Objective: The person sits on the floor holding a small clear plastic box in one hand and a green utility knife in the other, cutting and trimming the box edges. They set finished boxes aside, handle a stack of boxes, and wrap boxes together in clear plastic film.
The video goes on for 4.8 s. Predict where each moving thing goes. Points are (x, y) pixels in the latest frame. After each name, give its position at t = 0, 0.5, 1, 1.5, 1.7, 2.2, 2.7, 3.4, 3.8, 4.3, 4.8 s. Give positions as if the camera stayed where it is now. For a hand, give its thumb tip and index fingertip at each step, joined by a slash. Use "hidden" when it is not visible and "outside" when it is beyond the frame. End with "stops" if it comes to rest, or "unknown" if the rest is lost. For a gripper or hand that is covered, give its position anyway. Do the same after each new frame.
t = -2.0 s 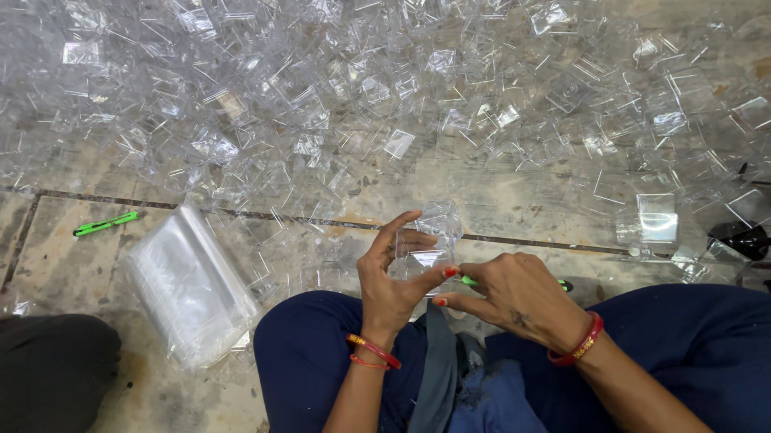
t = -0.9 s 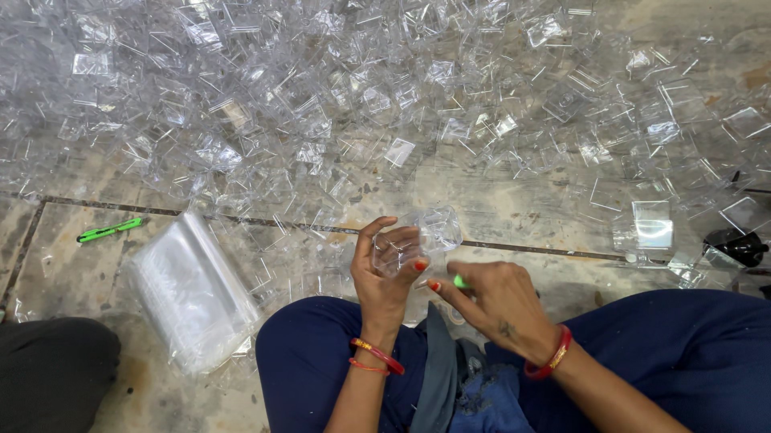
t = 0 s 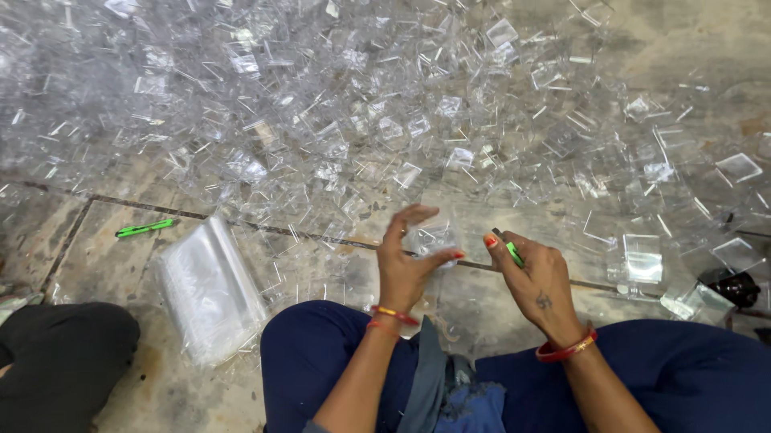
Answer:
green utility knife: (513, 253) (518, 236) (499, 230) (464, 284) (472, 274) (462, 296) (463, 300) (463, 300) (467, 314) (458, 303) (468, 317)
small clear plastic box: hidden hidden (331, 223) (419, 280) (416, 288) (412, 300) (421, 335) (421, 317) (410, 309) (419, 326) (403, 325)
left hand: (456, 256)/(424, 216) (387, 221)/(365, 193) (328, 224)/(336, 217) (430, 300)/(415, 250) (430, 323)/(413, 259) (426, 339)/(405, 264) (393, 323)/(427, 292) (412, 342)/(411, 278) (409, 323)/(402, 268) (382, 297)/(429, 288) (377, 291)/(419, 274)
right hand: (491, 239)/(500, 262) (497, 229)/(505, 232) (498, 237)/(491, 215) (429, 306)/(434, 248) (433, 316)/(452, 273) (439, 324)/(464, 304) (443, 355)/(462, 309) (443, 340)/(465, 312) (442, 323)/(461, 324) (438, 357)/(449, 306) (440, 328)/(468, 332)

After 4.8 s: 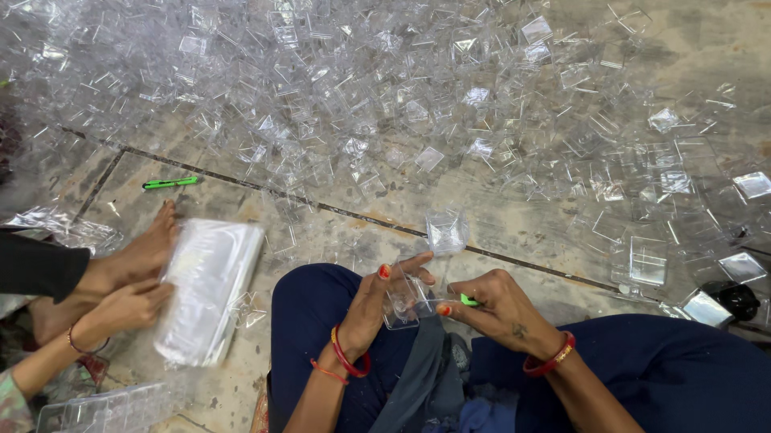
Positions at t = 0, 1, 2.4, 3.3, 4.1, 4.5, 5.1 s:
green utility knife: (470, 301) (472, 282) (514, 235) (456, 281) (466, 276) (458, 267) (439, 279)
small clear plastic box: (407, 301) (416, 272) (447, 228) stops
small clear plastic box: hidden hidden (322, 219) (408, 265) (414, 258) (392, 261) (400, 283)
left hand: (387, 263)/(427, 255) (392, 264)/(407, 248) (343, 255)/(327, 215) (408, 252)/(418, 234) (439, 276)/(407, 220) (373, 248)/(383, 227) (363, 246)/(397, 225)
right hand: (442, 308)/(468, 315) (440, 290)/(434, 282) (491, 233)/(492, 221) (454, 285)/(450, 279) (437, 283)/(433, 267) (455, 272)/(433, 263) (440, 286)/(431, 271)

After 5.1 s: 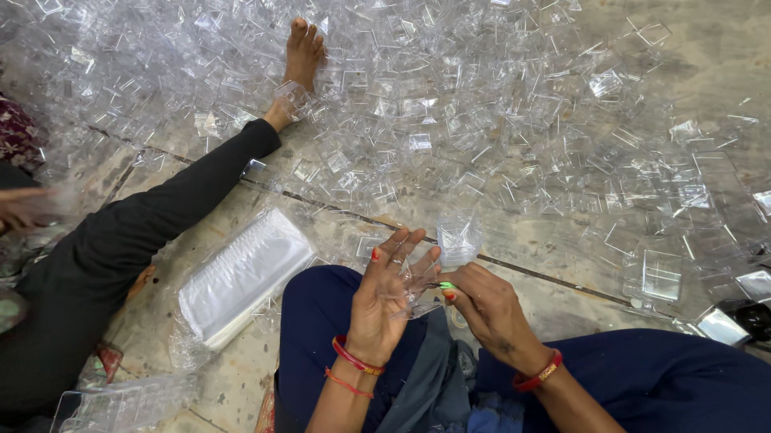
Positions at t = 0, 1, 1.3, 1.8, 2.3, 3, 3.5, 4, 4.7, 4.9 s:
green utility knife: (448, 286) (465, 309) (463, 312) (457, 319) (451, 306) (478, 285) (475, 299) (487, 264) (550, 231) (540, 230)
small clear plastic box: (410, 289) (421, 295) (430, 294) (417, 286) (407, 276) (430, 295) (428, 291) (432, 284) (457, 227) (463, 231)
left hand: (374, 251)/(408, 231) (429, 282)/(423, 229) (441, 295)/(438, 240) (431, 287)/(421, 234) (422, 284)/(385, 226) (440, 339)/(395, 213) (443, 335)/(402, 212) (448, 323)/(422, 227) (480, 250)/(462, 200) (470, 257)/(440, 191)
right hand: (448, 293)/(440, 278) (446, 325)/(465, 318) (434, 332)/(466, 327) (431, 322)/(451, 330) (434, 306)/(440, 321) (447, 332)/(475, 290) (448, 322)/(471, 306) (490, 265)/(480, 274) (540, 224)/(525, 227) (526, 227)/(519, 222)

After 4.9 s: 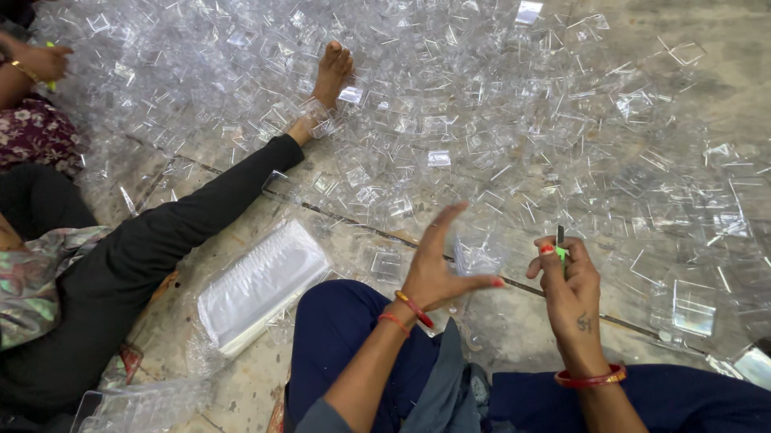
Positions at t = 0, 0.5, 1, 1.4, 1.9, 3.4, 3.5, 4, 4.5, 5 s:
green utility knife: (561, 253) (574, 244) (598, 241) (511, 301) (503, 305) (489, 312) (483, 309) (468, 319) (553, 258) (561, 295)
small clear plastic box: hidden (376, 191) (376, 227) (460, 304) (449, 305) (431, 293) (431, 293) (441, 295) (476, 240) (481, 244)
left hand: (487, 277)/(458, 208) (403, 201)/(369, 169) (408, 235)/(376, 195) (453, 340)/(454, 261) (445, 339)/(450, 263) (418, 285)/(433, 258) (418, 285)/(431, 258) (405, 283)/(434, 258) (476, 254)/(456, 209) (393, 205)/(375, 183)
right hand: (546, 249)/(539, 243) (569, 248)/(570, 221) (593, 248)/(590, 225) (472, 342)/(502, 304) (469, 335)/(500, 310) (490, 309)/(488, 314) (482, 310)/(481, 312) (476, 322)/(472, 323) (554, 262)/(527, 280) (593, 255)/(545, 266)

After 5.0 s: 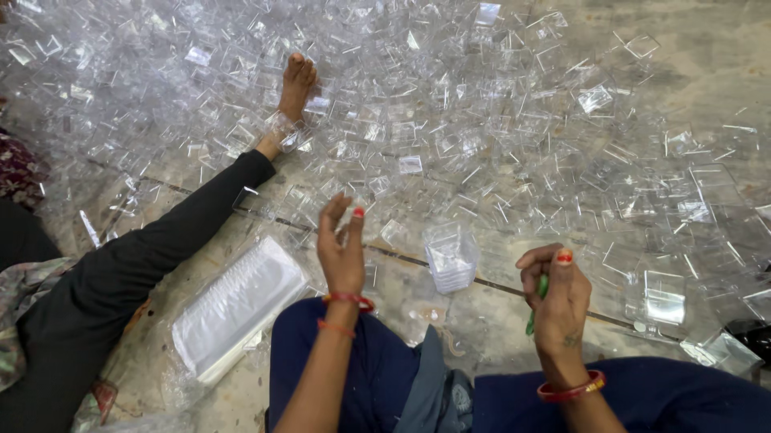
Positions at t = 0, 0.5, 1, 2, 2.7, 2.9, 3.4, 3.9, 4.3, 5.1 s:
green utility knife: (538, 295) (517, 343) (553, 315) (525, 338) (540, 337) (523, 333) (529, 341) (517, 359) (505, 342) (515, 363)
small clear plastic box: hidden (377, 194) (339, 189) (472, 326) (471, 327) (476, 330) (472, 359) (466, 346) (461, 361) (457, 353)
left hand: (367, 214)/(349, 194) (395, 197)/(363, 177) (347, 186)/(331, 167) (460, 344)/(458, 280) (456, 354)/(460, 285) (456, 361)/(464, 292) (441, 347)/(478, 311) (453, 376)/(474, 313) (433, 347)/(483, 341) (435, 339)/(478, 329)
right hand: (565, 253)/(521, 265) (549, 277)/(532, 275) (573, 286)/(570, 254) (525, 346)/(539, 329) (502, 358)/(521, 332) (485, 359)/(517, 337) (492, 379)/(528, 359) (480, 377)/(515, 371) (468, 396)/(500, 348) (479, 382)/(514, 378)

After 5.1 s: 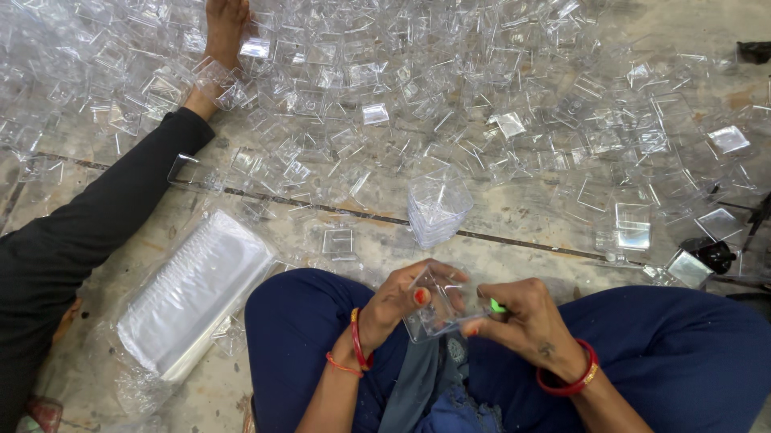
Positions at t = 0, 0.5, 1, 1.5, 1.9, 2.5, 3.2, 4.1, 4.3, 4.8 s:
green utility knife: (498, 307) (498, 283) (502, 242) (491, 238) (484, 245) (478, 247) (484, 247) (471, 246) (462, 251) (481, 270)
small clear plastic box: (443, 306) (430, 284) (427, 178) (438, 175) (448, 189) (433, 186) stops
small clear plastic box: hidden hidden hidden hidden hidden hidden hidden (298, 197) (333, 228) (424, 278)
left hand: (426, 296)/(463, 280) (411, 290)/(428, 245) (435, 194)/(391, 124) (460, 186)/(426, 136) (464, 204)/(437, 154) (433, 219)/(424, 143) (439, 225)/(422, 139) (323, 215)/(290, 178) (358, 246)/(322, 203) (414, 261)/(418, 243)
right hand: (465, 330)/(497, 320) (479, 291)/(492, 296) (514, 243)/(486, 260) (498, 241)/(479, 263) (490, 247)/(475, 269) (483, 249)/(471, 274) (495, 249)/(467, 244) (473, 255)/(462, 229) (464, 260)/(451, 237) (464, 270)/(452, 255)

